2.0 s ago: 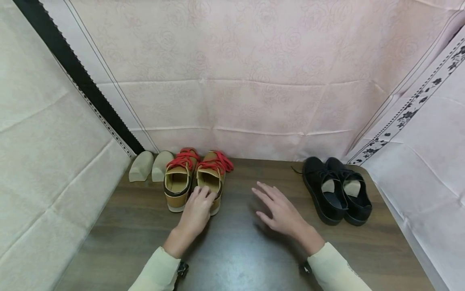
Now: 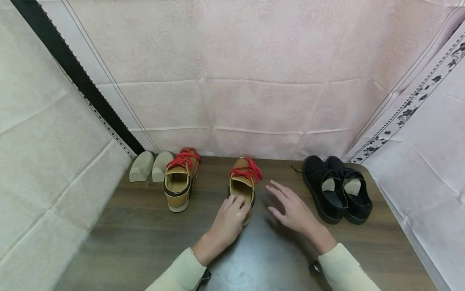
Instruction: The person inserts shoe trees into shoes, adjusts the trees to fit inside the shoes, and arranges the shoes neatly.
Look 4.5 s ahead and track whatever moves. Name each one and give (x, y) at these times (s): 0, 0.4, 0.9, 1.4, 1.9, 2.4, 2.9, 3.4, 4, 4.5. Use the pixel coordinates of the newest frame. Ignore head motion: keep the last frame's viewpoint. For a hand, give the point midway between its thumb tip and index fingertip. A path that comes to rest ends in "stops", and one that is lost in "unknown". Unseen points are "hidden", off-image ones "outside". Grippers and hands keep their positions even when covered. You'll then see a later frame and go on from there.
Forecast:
tan shoe with red laces: (242, 187) (247, 188) (252, 190) (255, 195) (256, 198) (256, 199) stops
left hand: (244, 209) (250, 211) (255, 214) (259, 220) (261, 225) (260, 226) (262, 228) (259, 223) (245, 210) (228, 195)

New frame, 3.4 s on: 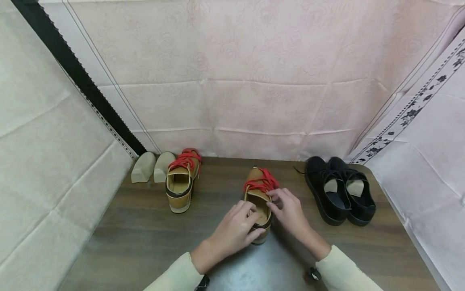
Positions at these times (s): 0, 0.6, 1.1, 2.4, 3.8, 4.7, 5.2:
left hand: (261, 225) (247, 212) (229, 197) (183, 173) (160, 163) (160, 169) (160, 169)

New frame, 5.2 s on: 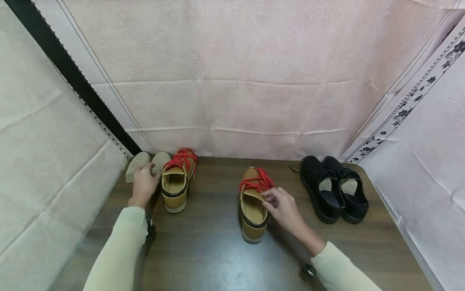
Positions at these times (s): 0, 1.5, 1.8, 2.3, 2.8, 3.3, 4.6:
beige shoe tree: (160, 162) (155, 160) (151, 159) (153, 156) (165, 155) (176, 161) (206, 181)
left hand: (155, 169) (148, 166) (144, 163) (144, 160) (154, 161) (165, 166) (196, 183)

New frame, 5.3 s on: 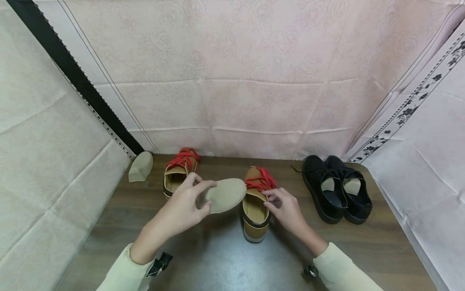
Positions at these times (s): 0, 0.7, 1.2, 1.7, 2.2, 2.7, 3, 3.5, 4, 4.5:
beige shoe tree: (224, 196) (234, 207) (240, 211) (244, 211) (250, 210) (253, 210) stops
left hand: (213, 194) (222, 203) (230, 204) (238, 204) (248, 203) (252, 204) stops

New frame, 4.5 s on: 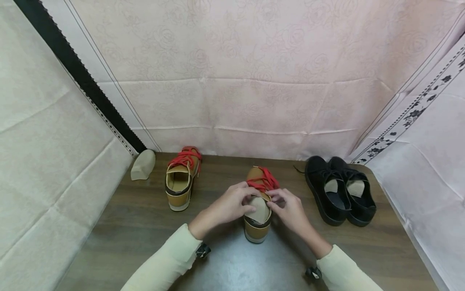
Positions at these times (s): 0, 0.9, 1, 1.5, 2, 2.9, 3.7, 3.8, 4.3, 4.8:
left hand: (257, 204) (260, 204) (260, 205) (259, 203) (258, 201) (257, 199) (254, 197) stops

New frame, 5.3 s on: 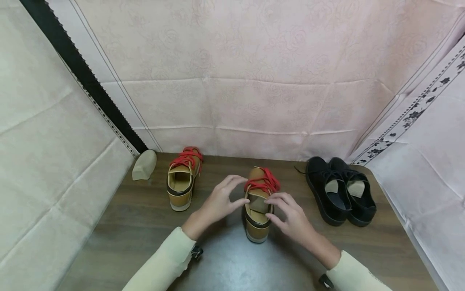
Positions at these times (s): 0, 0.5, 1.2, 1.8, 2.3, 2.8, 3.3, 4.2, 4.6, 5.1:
tan shoe with red laces: (259, 203) (259, 203) (259, 203) (266, 200) (276, 197) (285, 193) (292, 190) (298, 187) stops
beige shoe tree: (259, 205) (259, 205) (259, 205) (266, 202) (276, 198) (285, 195) (293, 192) (299, 189) stops
left hand: (247, 190) (236, 189) (232, 194) (236, 195) (240, 197) (247, 200) (255, 202) (261, 204) stops
right hand: (264, 209) (255, 224) (253, 227) (261, 224) (271, 219) (280, 214) (289, 211) (299, 207) (302, 207) (304, 207)

